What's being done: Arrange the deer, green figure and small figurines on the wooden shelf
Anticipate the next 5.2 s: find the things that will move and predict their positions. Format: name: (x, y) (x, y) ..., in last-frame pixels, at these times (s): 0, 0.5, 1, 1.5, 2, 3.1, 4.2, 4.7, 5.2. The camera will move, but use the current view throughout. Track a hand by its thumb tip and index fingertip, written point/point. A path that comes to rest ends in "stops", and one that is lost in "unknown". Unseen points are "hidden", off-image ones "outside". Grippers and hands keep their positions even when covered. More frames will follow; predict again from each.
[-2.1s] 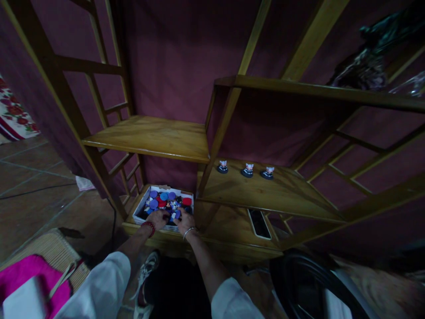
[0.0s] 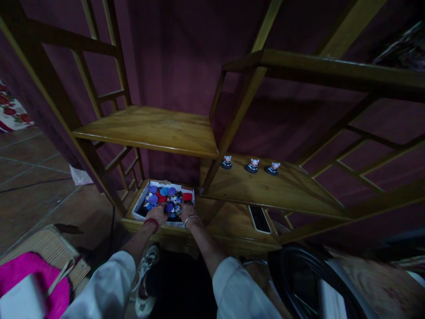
right hand: (183, 213)/(179, 209) (181, 210)/(179, 208) (178, 215)/(174, 204) (179, 213)/(176, 205) (180, 210)/(174, 201) (176, 213)/(171, 199) (175, 211)/(174, 208) (173, 214)/(172, 208) (174, 211)/(169, 205)

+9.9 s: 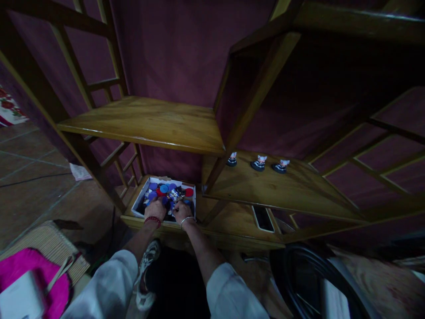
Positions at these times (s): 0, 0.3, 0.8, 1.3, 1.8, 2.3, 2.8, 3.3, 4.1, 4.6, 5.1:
left hand: (162, 205)/(165, 199) (163, 205)/(165, 199) (170, 211)/(172, 205) (167, 214)/(171, 207) (167, 211)/(170, 208) (168, 213)/(171, 208) (167, 209)/(172, 205) (168, 206)/(175, 204) (164, 201)/(168, 198) (159, 203)/(161, 198) unknown
right hand: (174, 211)/(174, 208) (178, 208)/(176, 200) (181, 206)/(180, 198) stops

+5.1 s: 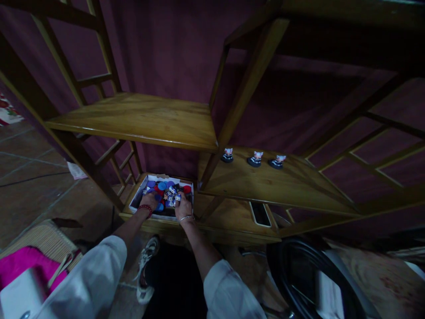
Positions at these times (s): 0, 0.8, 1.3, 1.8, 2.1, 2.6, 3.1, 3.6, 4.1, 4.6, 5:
small white and purple figurine: (177, 198) (177, 199) (177, 199) (177, 198) (177, 199) (178, 198) (178, 200) (176, 197) (175, 198) (181, 208) (190, 226)
round purple figurine base: hidden hidden hidden hidden hidden hidden (165, 200) (167, 202) (168, 205) (171, 216) (176, 232)
right hand: (178, 202)/(178, 193) (178, 201)/(178, 193) (178, 202)/(177, 195) (178, 202)/(176, 195) (177, 203)/(176, 195) (179, 202)/(178, 193) (180, 202)/(179, 194) (177, 200)/(177, 191) (175, 201)/(176, 192) (180, 215)/(182, 202) (190, 234)/(193, 217)

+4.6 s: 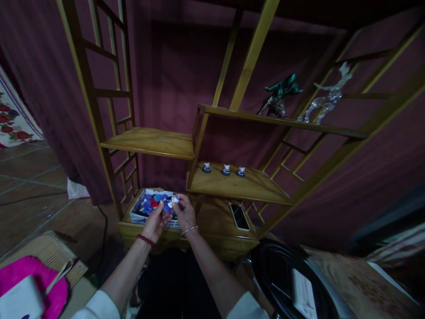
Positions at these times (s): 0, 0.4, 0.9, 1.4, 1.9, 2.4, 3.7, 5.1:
small white and purple figurine: (175, 200) (180, 204) (183, 207) (184, 204) (185, 203) (185, 204) (190, 207) (190, 209)
round purple figurine base: (167, 207) (172, 212) (176, 213) (177, 212) (179, 211) (179, 212) (183, 216) (185, 218)
left hand: (164, 202)/(169, 205) (168, 204)/(175, 209) (171, 204)/(180, 212) (173, 203)/(181, 210) (173, 202)/(182, 209) (173, 202)/(183, 212) (178, 207)/(187, 208) (184, 215)/(184, 208)
right hand: (174, 204)/(175, 197) (181, 208)/(182, 199) (184, 210)/(185, 200) (185, 209)/(186, 199) (186, 207)/(187, 197) (186, 209)/(186, 198) (188, 212)/(191, 202) (190, 214)/(191, 204)

